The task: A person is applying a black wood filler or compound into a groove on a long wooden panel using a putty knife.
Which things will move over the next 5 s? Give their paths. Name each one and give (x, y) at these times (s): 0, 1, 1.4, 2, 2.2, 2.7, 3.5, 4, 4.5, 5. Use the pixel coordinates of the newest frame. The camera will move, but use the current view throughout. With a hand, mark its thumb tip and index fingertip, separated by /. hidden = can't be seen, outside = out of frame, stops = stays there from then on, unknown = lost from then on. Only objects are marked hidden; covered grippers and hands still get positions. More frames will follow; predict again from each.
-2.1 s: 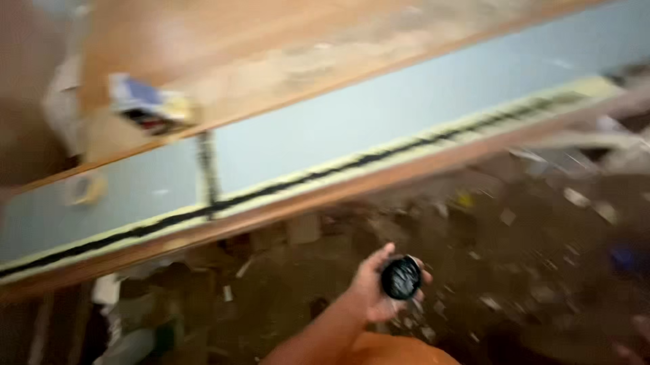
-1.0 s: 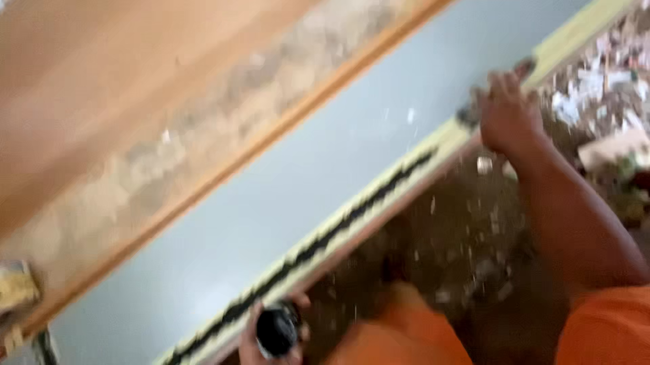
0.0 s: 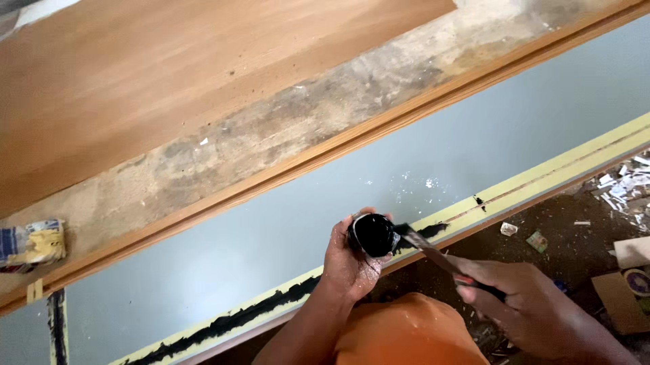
small cup of black filler: (372, 235) (354, 245) (351, 247) (343, 246) (341, 244) (344, 241) (377, 247) (438, 221) (470, 216) (418, 194)
putty knife with red and black handle: (449, 267) (403, 316) (386, 307) (381, 300) (373, 299) (366, 256) (403, 241) (587, 164) outside (598, 164)
left hand: (350, 219)/(371, 213) (332, 235)/(353, 205) (342, 244)/(353, 220) (346, 244)/(352, 222) (347, 241)/(349, 221) (327, 217)/(352, 218) (367, 218)/(383, 227) (417, 197)/(447, 204) (444, 193)/(478, 196) (403, 175)/(419, 179)
right hand: (463, 288)/(436, 259) (422, 304)/(398, 309) (399, 307)/(398, 330) (406, 314)/(416, 337) (407, 322)/(408, 334) (412, 307)/(387, 257) (453, 293)/(415, 268) (537, 227)/(502, 217) (582, 214)/(538, 206) (565, 231)/(536, 217)

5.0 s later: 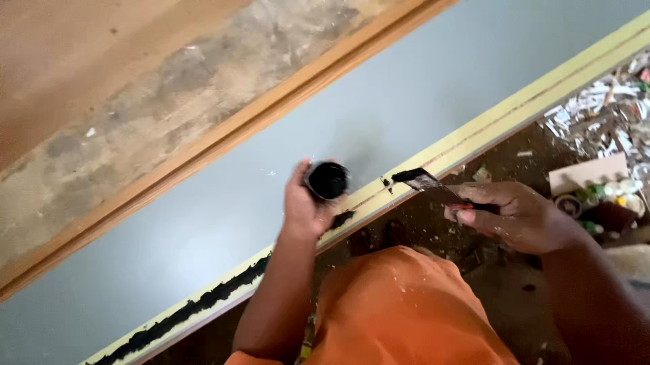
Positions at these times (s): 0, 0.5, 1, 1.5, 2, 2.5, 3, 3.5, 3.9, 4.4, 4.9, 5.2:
small cup of black filler: (326, 180) (277, 182) (271, 185) (270, 177) (270, 177) (273, 181) (294, 195) (284, 205) (288, 208) (289, 208) (282, 213) (283, 214)
putty knife with red and black handle: (448, 197) (401, 221) (385, 234) (376, 236) (376, 237) (383, 236) (379, 232) (374, 243) (393, 229) (388, 234) (379, 239) (372, 243)
left hand: (308, 161)/(328, 163) (268, 156)/(274, 171) (275, 160)/(260, 172) (304, 285)/(306, 294) (272, 226)/(241, 209) (291, 186)/(246, 162) (316, 206)/(270, 176) (300, 220)/(280, 184) (275, 228)/(283, 187) (249, 210)/(284, 184) (241, 215)/(278, 193) (240, 215)/(277, 192)
right hand: (461, 217)/(440, 199) (408, 232)/(398, 212) (391, 256)/(379, 225) (375, 263)/(374, 225) (374, 254)/(376, 230) (383, 258)/(383, 236) (382, 256)/(379, 228) (374, 264)/(380, 254) (395, 251)/(390, 219) (390, 258)/(385, 227) (380, 263)/(376, 230) (374, 264)/(370, 237)

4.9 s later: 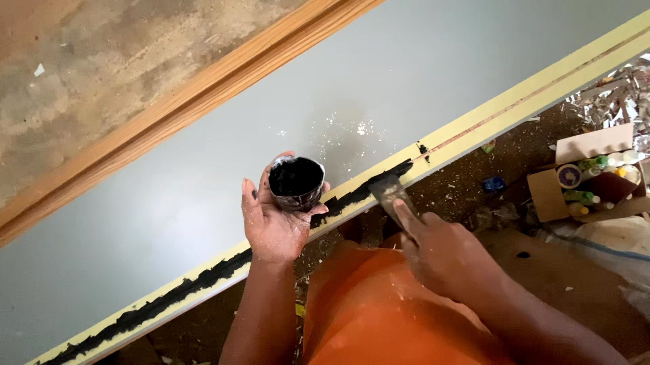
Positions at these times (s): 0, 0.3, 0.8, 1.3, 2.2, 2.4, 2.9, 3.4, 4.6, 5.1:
small cup of black filler: (297, 182) (297, 183) (306, 184) (320, 181) (319, 182) (320, 181) (323, 181) (336, 186) (403, 197) (426, 165)
putty knife with red and black handle: (402, 213) (395, 217) (427, 192) (423, 199) (421, 203) (418, 202) (435, 197) (448, 199) (463, 216) (520, 174)
left hand: (246, 183)/(290, 157) (244, 183)/(289, 155) (255, 180)/(301, 155) (267, 175)/(312, 151) (266, 175)/(311, 153) (268, 176)/(313, 153) (271, 175)/(316, 151) (302, 169)/(331, 165) (385, 163)/(409, 170) (398, 138)/(428, 138)
right hand: (405, 240)/(398, 202) (399, 242)/(392, 209) (429, 219)/(421, 182) (427, 225)/(417, 189) (429, 227)/(418, 192) (418, 229)/(414, 200) (440, 221)/(431, 189) (447, 234)/(436, 185) (483, 256)/(446, 208) (542, 197)/(494, 167)

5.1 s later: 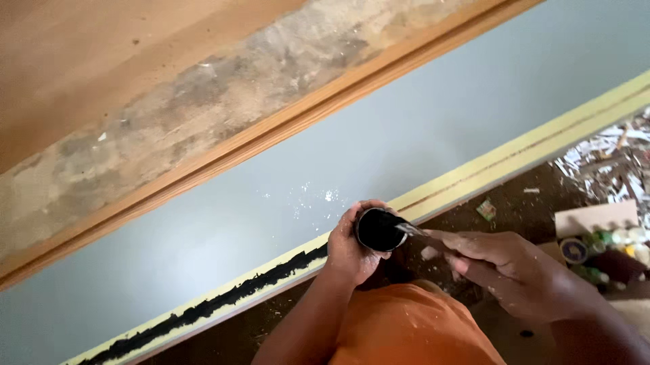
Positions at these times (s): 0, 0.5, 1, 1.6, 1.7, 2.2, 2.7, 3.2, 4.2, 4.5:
small cup of black filler: (380, 229) (370, 229) (340, 219) (293, 217) (295, 219) (297, 225) (298, 228) (299, 226) stops
putty knife with red and black handle: (439, 241) (435, 252) (431, 258) (413, 239) (410, 243) (402, 252) (401, 255) (397, 250) (405, 256) (397, 261)
left hand: (358, 205)/(383, 206) (349, 205)/(376, 205) (323, 200)/(340, 199) (271, 201)/(295, 196) (273, 202)/(296, 197) (275, 206)/(299, 201) (277, 209)/(301, 205) (278, 210)/(302, 205) stops
right hand: (452, 262)/(422, 235) (439, 247)/(408, 240) (441, 255)/(412, 248) (417, 252)/(411, 232) (414, 261)/(407, 236) (404, 277)/(403, 248) (403, 278)/(405, 260) (393, 271)/(395, 248) (403, 279)/(408, 272) (402, 287)/(409, 286)

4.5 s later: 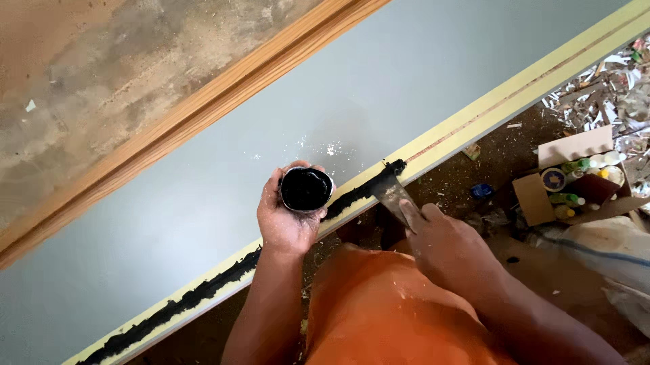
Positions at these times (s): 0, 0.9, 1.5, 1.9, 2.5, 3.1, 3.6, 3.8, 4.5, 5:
small cup of black filler: (306, 190) (306, 194) (305, 194) (308, 193) (311, 190) (312, 189) (313, 189) (316, 188) stops
putty knife with red and black handle: (407, 214) (394, 214) (419, 205) (419, 210) (430, 195) (425, 194) (439, 185) (436, 193) (444, 188) (433, 188)
left hand: (277, 171)/(305, 164) (276, 175)/(304, 166) (278, 175)/(305, 166) (280, 173)/(308, 166) (283, 171)/(311, 164) (284, 171)/(313, 163) (285, 171)/(314, 162) (289, 170)/(317, 162) (292, 164)/(320, 157) (291, 164)/(320, 156)
right hand: (416, 240)/(422, 238) (396, 241)/(393, 219) (419, 230)/(420, 209) (420, 237)/(426, 226) (439, 227)/(435, 216) (428, 213)/(428, 198) (442, 204)/(438, 182) (448, 221)/(449, 212) (438, 203)/(437, 189) (435, 212)/(433, 190)

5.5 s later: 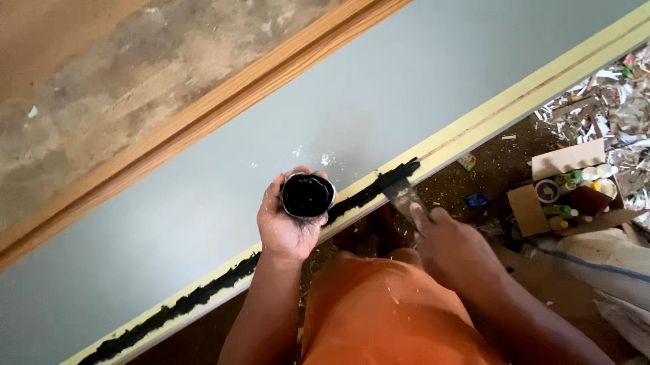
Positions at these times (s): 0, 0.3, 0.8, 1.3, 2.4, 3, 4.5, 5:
small cup of black filler: (307, 196) (302, 198) (300, 199) (291, 205) (279, 213) (281, 211) (298, 214) (297, 202)
putty knife with red and black handle: (416, 215) (410, 215) (402, 226) (392, 231) (365, 240) (369, 252) (421, 213) (407, 211)
left hand: (279, 178)/(309, 170) (274, 179)/(304, 170) (273, 179)/(302, 172) (264, 187)/(293, 181) (251, 197)/(280, 189) (254, 194)/(284, 186) (267, 202)/(295, 188) (267, 185)/(297, 175)
right hand: (414, 238)/(422, 234) (410, 241)/(417, 225) (401, 244)/(401, 216) (391, 257)/(391, 220) (365, 262)/(363, 228) (377, 276)/(365, 234) (439, 233)/(414, 208) (414, 233)/(406, 206)

